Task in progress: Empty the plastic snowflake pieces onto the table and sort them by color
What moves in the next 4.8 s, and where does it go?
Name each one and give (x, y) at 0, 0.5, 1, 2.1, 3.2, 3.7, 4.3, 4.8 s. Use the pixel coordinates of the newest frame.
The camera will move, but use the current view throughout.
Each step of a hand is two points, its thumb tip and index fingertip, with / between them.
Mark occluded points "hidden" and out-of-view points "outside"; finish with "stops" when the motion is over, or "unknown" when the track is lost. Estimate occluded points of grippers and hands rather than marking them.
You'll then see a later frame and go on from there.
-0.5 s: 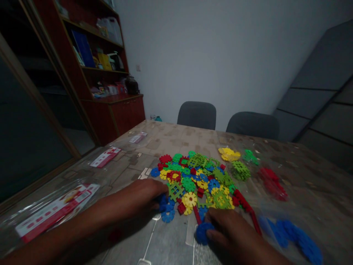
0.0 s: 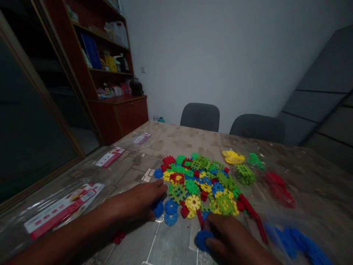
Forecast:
stack of blue snowflake pieces: (203, 240) (197, 227) (190, 229) (288, 234) hidden hidden hidden hidden
bunch of blue snowflake pieces: (170, 211) (175, 219) (183, 225) (288, 234) hidden hidden hidden hidden
right hand: (214, 248)/(210, 242) (201, 231)/(200, 230) (194, 238)/(194, 230) (297, 224)/(287, 218) (226, 223)/(219, 206) (221, 213)/(220, 194) (219, 206)/(211, 203) (203, 199)/(198, 197)

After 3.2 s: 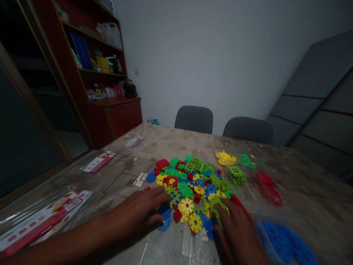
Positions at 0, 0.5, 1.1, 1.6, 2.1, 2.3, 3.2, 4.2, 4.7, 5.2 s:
handful of small red pieces: hidden hidden hidden hidden hidden hidden (184, 213) (198, 193) (193, 216) (197, 216)
small red connector pieces: (177, 215) (177, 215) (177, 215) (177, 215) (177, 215) (175, 213) (169, 206) (172, 228) (188, 219) (197, 216)
left hand: (164, 209)/(170, 203) (164, 195)/(172, 187) (146, 218)/(157, 201) (162, 216)/(168, 207) (167, 211)/(169, 213) (178, 221)/(182, 220) (168, 215)/(169, 215) (174, 240)/(177, 230) (197, 237)/(195, 218) (174, 182)/(174, 185)
right hand: (218, 225)/(211, 208) (214, 215)/(213, 196) (212, 207)/(204, 205) (196, 201)/(191, 200) (196, 200)/(191, 204) (196, 201)/(191, 204) (187, 219)/(181, 217) (201, 189)/(200, 192) (190, 193)/(176, 203) (194, 195)/(188, 204)

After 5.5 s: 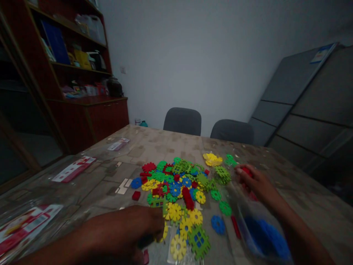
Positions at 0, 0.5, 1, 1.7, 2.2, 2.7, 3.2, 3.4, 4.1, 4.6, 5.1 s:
handful of small red pieces: (247, 173) (255, 185) hidden hidden hidden hidden hidden hidden hidden hidden hidden
small red connector pieces: (247, 173) (255, 185) hidden hidden hidden hidden hidden hidden hidden hidden hidden
bunch of red sticks and connectors: hidden hidden hidden hidden hidden (182, 211) (183, 209) (185, 197) (192, 197) (179, 209) (193, 202)
red square connector: (145, 257) (152, 250) (156, 239) (155, 240) (162, 220) (162, 237) (163, 237) (161, 192) (156, 192) (169, 207) hidden
left hand: outside/(156, 245) (138, 254)/(154, 252) (144, 246)/(156, 243) (145, 248)/(154, 241) (156, 225)/(161, 224) (148, 201)/(158, 193) (159, 240)/(164, 235) (160, 201)/(161, 197) (156, 199)/(158, 194) (169, 216)/(170, 205) (155, 194)/(159, 191)
right hand: (236, 171)/(235, 173) (255, 173)/(254, 177) (235, 211)/(224, 210) (229, 221)/(220, 220) (216, 219)/(204, 216) (193, 214)/(189, 195) (183, 218)/(179, 208) (189, 206)/(184, 199) (192, 199)/(191, 202) (188, 198)/(176, 203) (188, 201)/(188, 198)

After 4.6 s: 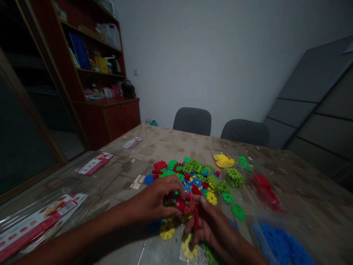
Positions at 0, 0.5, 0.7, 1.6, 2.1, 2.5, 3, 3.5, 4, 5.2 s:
bunch of red sticks and connectors: (191, 208) (205, 202) (211, 201) (204, 212) (198, 220) (212, 207) (270, 190) (273, 196) (275, 201) (275, 201)
left hand: (181, 213)/(182, 203) (167, 191)/(170, 189) (164, 198)/(174, 189) (176, 194)/(177, 196) (184, 203)/(192, 197) (176, 200)/(181, 201) (172, 209)/(181, 210) (168, 211)/(175, 212) (164, 207)/(173, 207) (156, 226)/(161, 237)
right hand: (200, 197)/(188, 202) (201, 201)/(199, 198) (202, 197)/(203, 197) (205, 195)/(196, 199) (193, 217)/(188, 209) (204, 209)/(201, 203) (270, 184)/(269, 185) unknown

